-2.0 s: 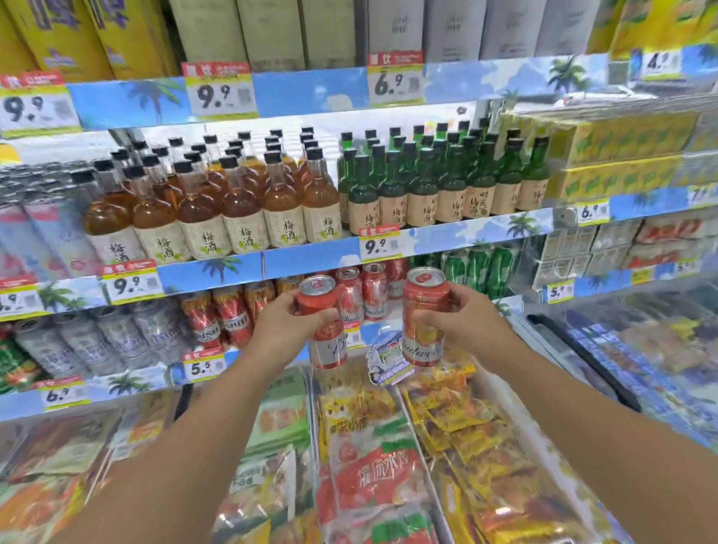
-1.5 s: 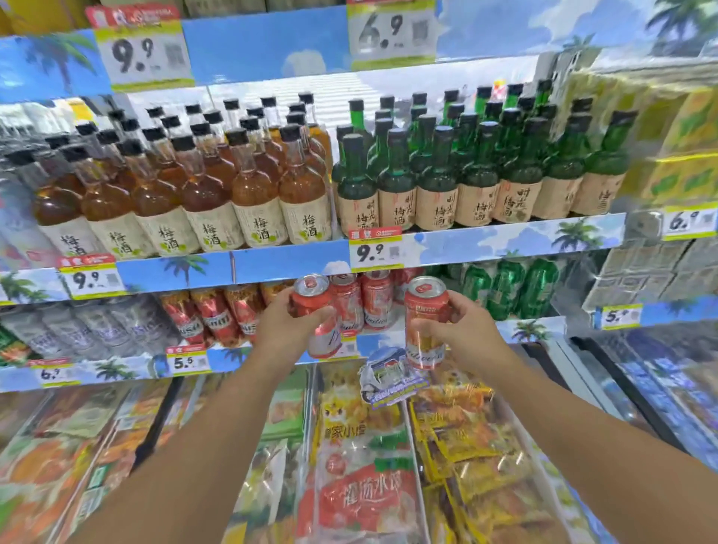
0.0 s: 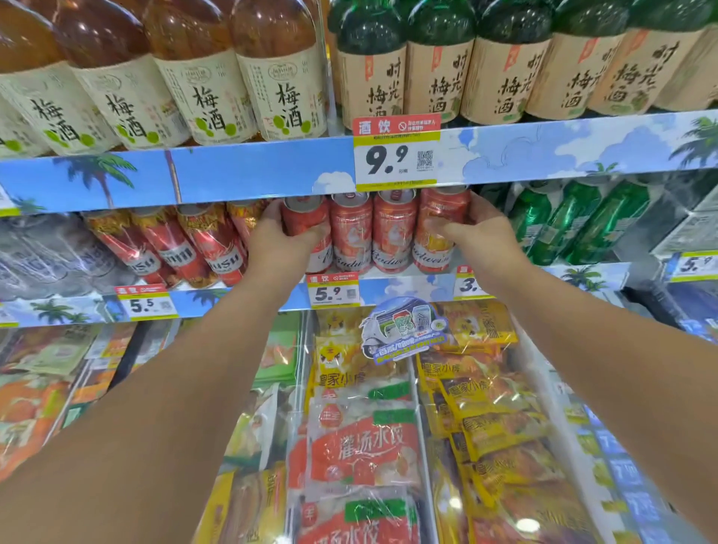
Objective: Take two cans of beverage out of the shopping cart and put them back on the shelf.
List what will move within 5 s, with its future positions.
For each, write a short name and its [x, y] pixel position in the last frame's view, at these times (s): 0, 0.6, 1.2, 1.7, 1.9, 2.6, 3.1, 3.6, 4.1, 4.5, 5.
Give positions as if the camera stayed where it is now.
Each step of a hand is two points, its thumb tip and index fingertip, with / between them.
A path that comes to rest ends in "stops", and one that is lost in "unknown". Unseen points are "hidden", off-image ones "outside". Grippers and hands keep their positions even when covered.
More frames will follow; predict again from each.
left hand: [327, 225]/[304, 203] [329, 222]/[303, 209] [332, 225]/[312, 240] [319, 266]/[283, 241] [299, 295]/[267, 247] [96, 517]/[49, 394] unknown
right hand: [424, 225]/[436, 197] [424, 228]/[439, 203] [423, 230]/[444, 206] [428, 255]/[443, 238] [412, 286]/[434, 234] [249, 537]/[286, 379] unknown

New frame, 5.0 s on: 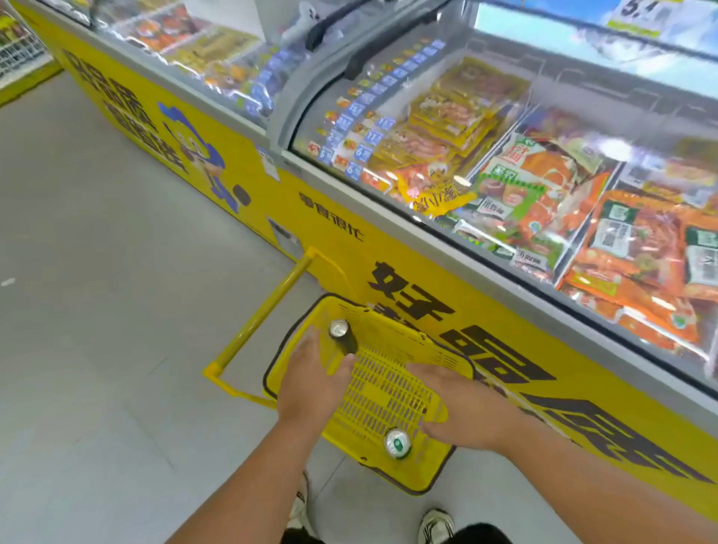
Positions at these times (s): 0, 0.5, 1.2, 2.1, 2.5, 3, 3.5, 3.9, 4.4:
dark purple can: [343, 337] [343, 337] [342, 334] [335, 312] [364, 249] [485, 108] outside outside outside
green beer can: [398, 444] [398, 444] [394, 446] [398, 396] [490, 333] outside hidden hidden outside
left hand: [352, 353]/[315, 327] [346, 357]/[316, 352] [357, 338]/[335, 329] [353, 316]/[329, 298] [396, 248]/[365, 215] [548, 65]/[525, 15] outside outside outside
right hand: [418, 424]/[405, 361] [410, 453]/[384, 401] [406, 461]/[383, 430] [394, 420]/[390, 374] [483, 358]/[496, 291] outside unknown

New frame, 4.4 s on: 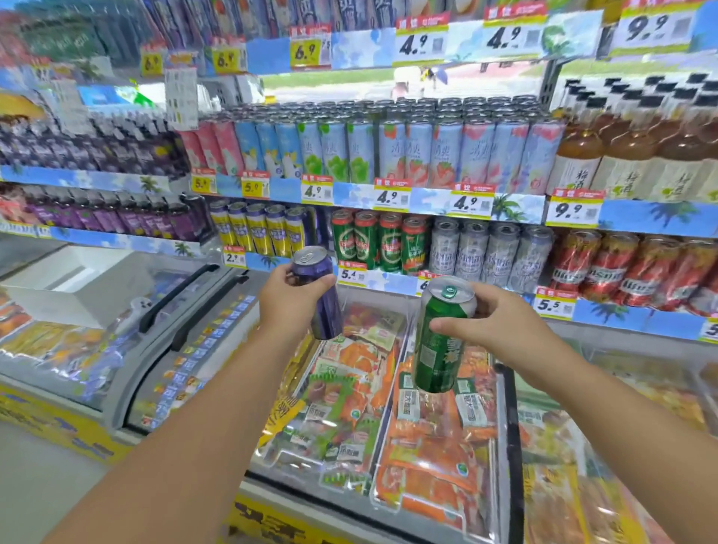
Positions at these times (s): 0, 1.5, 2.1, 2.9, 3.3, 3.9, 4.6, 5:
dark purple can: [319, 293] [320, 234] [322, 235] [321, 232] [321, 232] [321, 232] [321, 232] hidden
green beer can: [443, 334] [393, 267] [396, 269] [418, 270] [431, 274] [540, 283] outside outside
left hand: [333, 270]/[310, 265] [330, 221]/[315, 222] [332, 226]/[310, 225] [353, 256]/[344, 232] [359, 261]/[349, 237] [402, 265]/[389, 239] [614, 305]/[581, 264] outside/[710, 266]
right hand: [432, 320]/[435, 289] [388, 267]/[393, 249] [392, 271]/[396, 253] [411, 267]/[419, 248] [423, 271]/[433, 251] [531, 276]/[542, 258] outside outside

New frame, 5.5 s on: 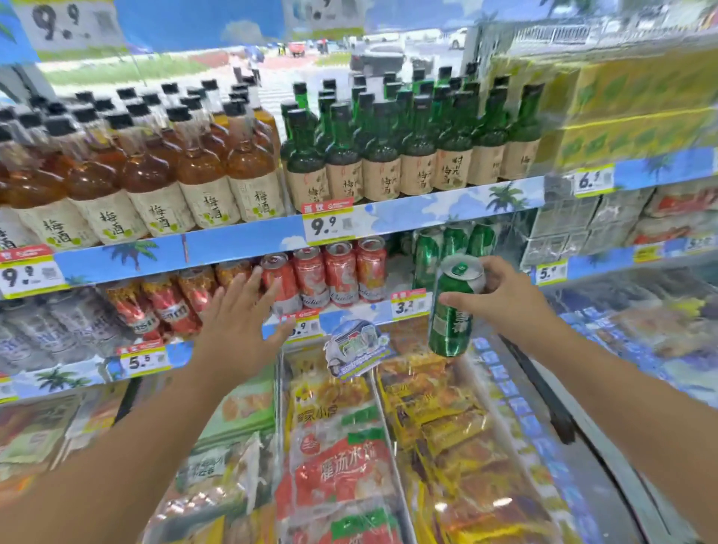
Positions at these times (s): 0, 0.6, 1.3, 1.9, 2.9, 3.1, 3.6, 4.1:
green beer can: [455, 305] [420, 265] [408, 259] [401, 261] stops
left hand: [288, 318]/[273, 279] [307, 302]/[286, 269] [303, 304]/[286, 273] [298, 311]/[282, 280] [292, 316]/[274, 285] [292, 315]/[274, 285] [295, 312]/[277, 282] [310, 315]/[292, 285]
right hand: [442, 293]/[460, 267] [406, 257]/[417, 240] [395, 247]/[423, 254] [386, 247]/[403, 242] [386, 249]/[406, 236] [384, 251]/[405, 234] [381, 255]/[408, 234] [410, 255]/[430, 234]

